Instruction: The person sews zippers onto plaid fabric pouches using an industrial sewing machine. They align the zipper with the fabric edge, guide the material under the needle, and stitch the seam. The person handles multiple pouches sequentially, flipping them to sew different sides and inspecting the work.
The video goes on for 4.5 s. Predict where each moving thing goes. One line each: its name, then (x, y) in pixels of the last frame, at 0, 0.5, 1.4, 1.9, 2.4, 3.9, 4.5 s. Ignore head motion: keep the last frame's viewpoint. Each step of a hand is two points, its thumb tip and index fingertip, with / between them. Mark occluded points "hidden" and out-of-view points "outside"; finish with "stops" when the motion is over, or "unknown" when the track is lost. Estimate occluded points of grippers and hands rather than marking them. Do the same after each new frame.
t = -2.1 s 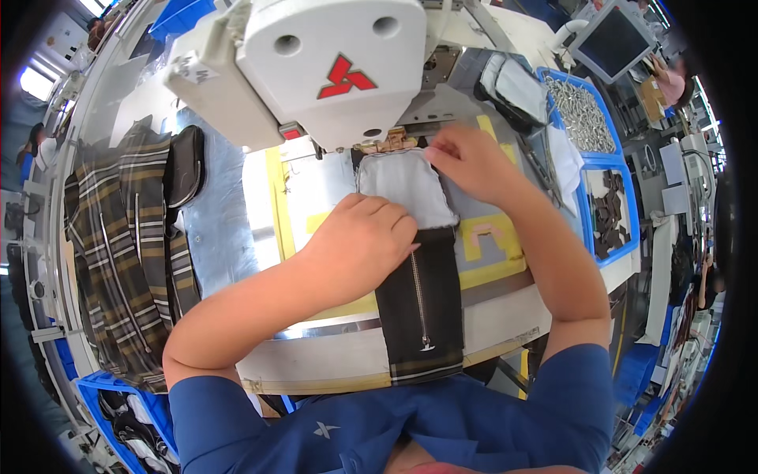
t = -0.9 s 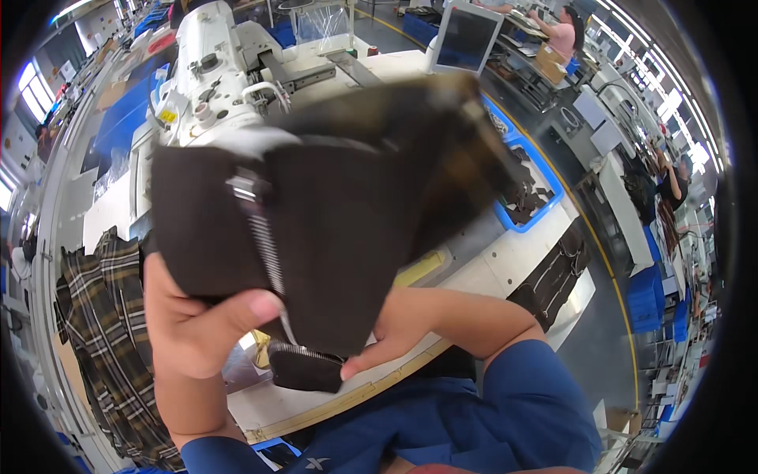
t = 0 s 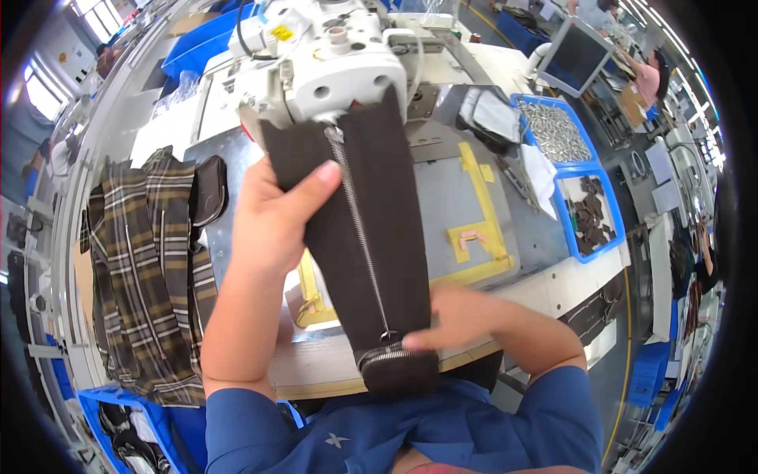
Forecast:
dark zippered pouch panel with plaid backing: (365, 243) (384, 259) (406, 266) (401, 254) (387, 267) (382, 257) (390, 277)
left hand: (332, 167)/(339, 145) (387, 227)/(384, 196) (395, 268)/(400, 242) (374, 291)/(404, 275) (373, 292)/(401, 295) (391, 292)/(395, 302) (396, 310)/(367, 272)
right hand: (409, 344)/(390, 319) (396, 202)/(383, 179) (407, 234)/(400, 193) (404, 251)/(398, 225) (408, 267)/(393, 229) (420, 261)/(414, 254) (416, 278)/(415, 265)

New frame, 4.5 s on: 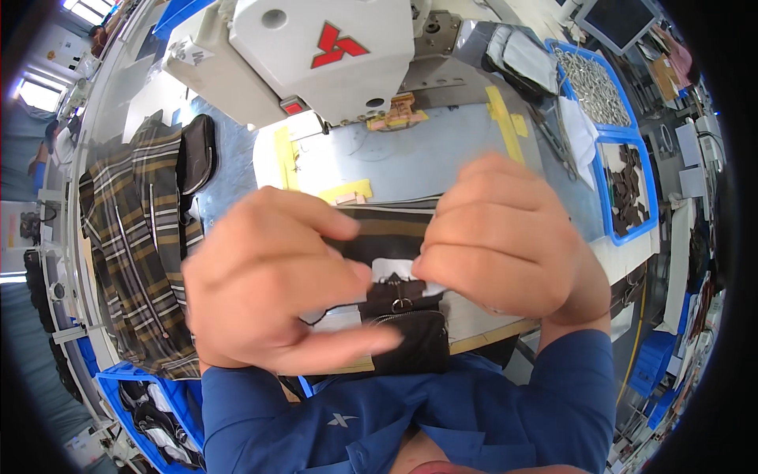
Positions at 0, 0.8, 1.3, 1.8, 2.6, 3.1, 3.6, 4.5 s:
dark zippered pouch panel with plaid backing: (393, 273) (402, 271) (400, 285) (396, 272) (399, 280) (398, 271) (401, 249) (422, 233)
left hand: (397, 321)/(356, 277) (368, 282)/(373, 277) (379, 260)/(382, 255) (409, 239)/(406, 195) (422, 234)/(423, 215) (414, 210)/(410, 203) (399, 148)/(399, 149) (414, 224)/(398, 145)
right hand: (428, 274)/(428, 260) (425, 277)/(430, 279) (427, 259)/(429, 239) (425, 213)/(426, 197) (431, 220)/(435, 215) (419, 198)/(423, 185) (418, 159)/(406, 152) (420, 142)/(438, 143)

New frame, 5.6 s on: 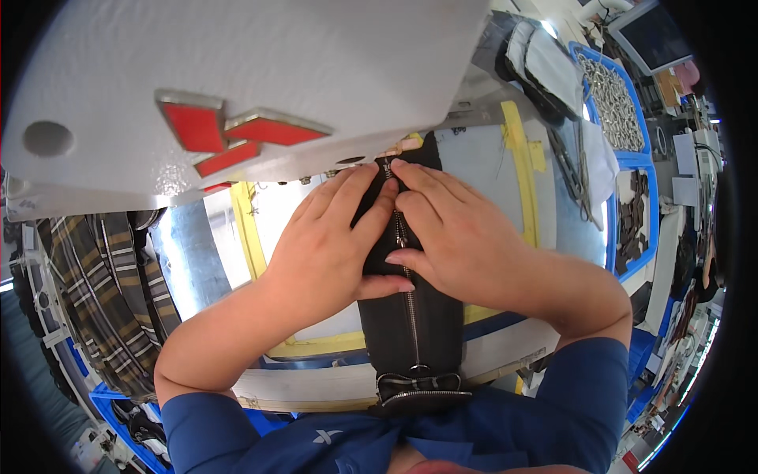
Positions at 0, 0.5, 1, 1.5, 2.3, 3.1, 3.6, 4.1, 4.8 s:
dark zippered pouch panel with plaid backing: (409, 278) (409, 279) (402, 274) (406, 280) (413, 272) (412, 272) (411, 266) (409, 279) (388, 282)
small dark fabric tab: hidden hidden hidden (627, 203) (399, 172) (391, 175) (391, 171) (390, 177) (366, 170)
left hand: (398, 282)/(391, 186) (392, 281)/(389, 185) (376, 273)/(373, 181) (382, 269)/(388, 179) (406, 282)/(405, 224) (406, 282)/(404, 225) (400, 270)/(387, 198) (394, 268)/(383, 192) (391, 259)/(357, 191)
right hand: (410, 256)/(403, 196) (403, 260)/(402, 198) (519, 181)/(530, 153) (624, 206)/(630, 202) (423, 179)/(412, 163) (419, 198)/(407, 181) (419, 196)/(410, 183) (419, 205)/(409, 190) (391, 190)/(383, 178)

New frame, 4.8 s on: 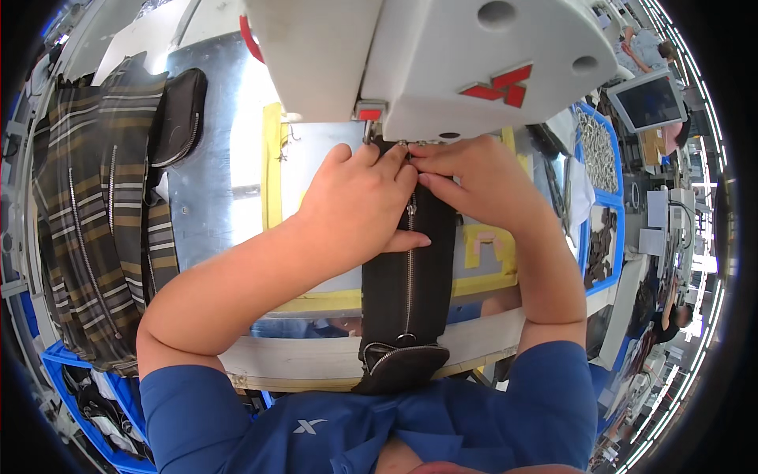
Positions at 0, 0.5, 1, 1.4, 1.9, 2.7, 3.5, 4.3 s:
dark zippered pouch panel with plaid backing: (410, 258) (404, 259) (404, 257) (403, 260) (426, 258) (429, 258) (431, 254) (431, 251)
small dark fabric tab: (409, 158) (401, 157) (400, 157) (398, 158) (411, 164) (430, 174) (430, 167) (438, 164)
silver metal D-ring: hidden hidden hidden hidden (583, 132) (494, 159) (433, 174) hidden
left hand: (412, 239)/(396, 174) (408, 241)/(388, 178) (409, 243)/(389, 178) (404, 238)/(392, 174) (414, 242)/(414, 174) (417, 252)/(427, 197) (416, 257)/(426, 187) (421, 252)/(425, 183)
right hand: (428, 178)/(420, 168) (420, 180)/(412, 168) (424, 181)/(413, 168) (416, 183)/(409, 169) (582, 144)/(581, 136) (499, 154)/(491, 140) (445, 175)/(444, 166) (451, 179)/(444, 165)

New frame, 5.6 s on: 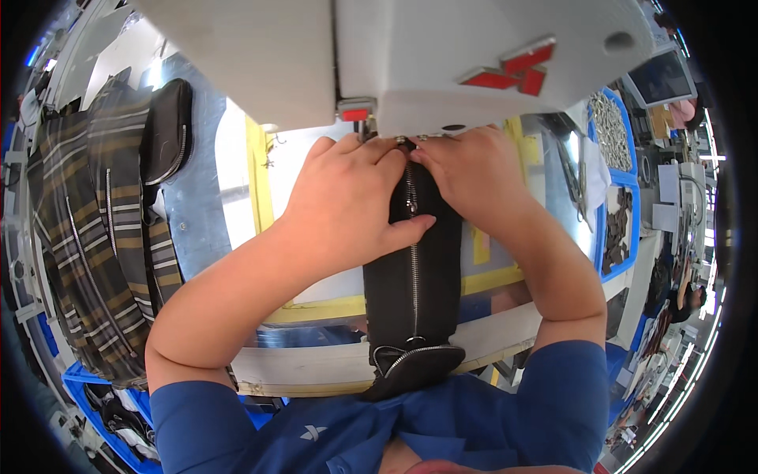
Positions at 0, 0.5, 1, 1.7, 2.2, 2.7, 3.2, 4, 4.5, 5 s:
dark zippered pouch panel with plaid backing: (415, 255) (415, 249) (412, 245) (417, 249) (417, 246) (422, 243) (423, 241) (426, 270) (425, 325) (425, 325)
white-lined pocket piece: (565, 90) (565, 90) (565, 90) (565, 90) (565, 90) (565, 90) (565, 90) (565, 90) (551, 84) (414, 237)
left hand: (414, 224)/(400, 157) (416, 224)/(403, 158) (419, 226)/(400, 155) (422, 266)/(393, 154) (419, 257)/(392, 147) (415, 253)/(396, 145) (414, 256)/(394, 139) (402, 257)/(392, 142) (397, 222)/(384, 163) (391, 191)/(369, 155)
right hand: (426, 156)/(418, 141) (432, 160)/(429, 151) (425, 168)/(421, 146) (412, 224)/(424, 147) (408, 216)/(421, 143) (410, 215)/(421, 143) (408, 214)/(418, 140) (413, 244)/(422, 236) (568, 118)/(567, 113) (491, 254)/(496, 226)

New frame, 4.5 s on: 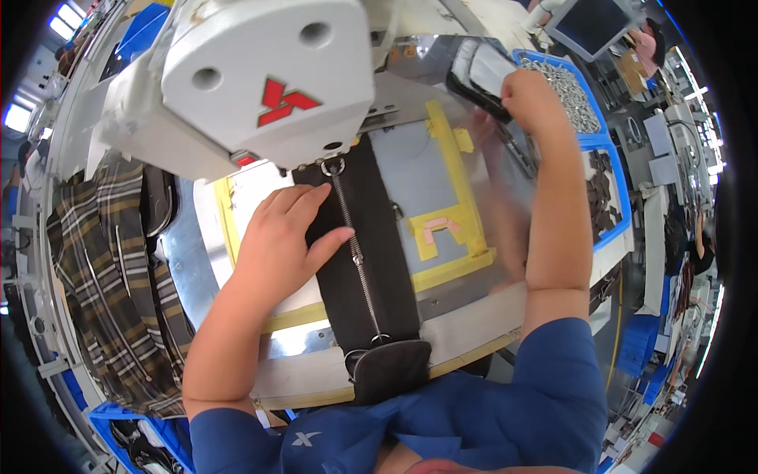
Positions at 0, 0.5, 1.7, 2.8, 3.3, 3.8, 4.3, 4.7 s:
white-lined pocket piece: (488, 73) (345, 246) (333, 249) (330, 249) (335, 258) (337, 231) (343, 216) (341, 211)
left hand: (344, 236)/(323, 189) (330, 211)/(310, 185) (322, 223)/(318, 208) (327, 234)/(328, 223) (329, 230)/(332, 224) (313, 195)/(304, 203) (302, 178)/(297, 162) (303, 167)/(298, 147)
right hand: (513, 100)/(512, 96) (425, 247)/(425, 220) (358, 215)/(352, 206) (349, 225)/(349, 215) (351, 218)/(352, 217) (350, 178)/(355, 177) (348, 152)/(358, 153) (342, 149)/(355, 145)

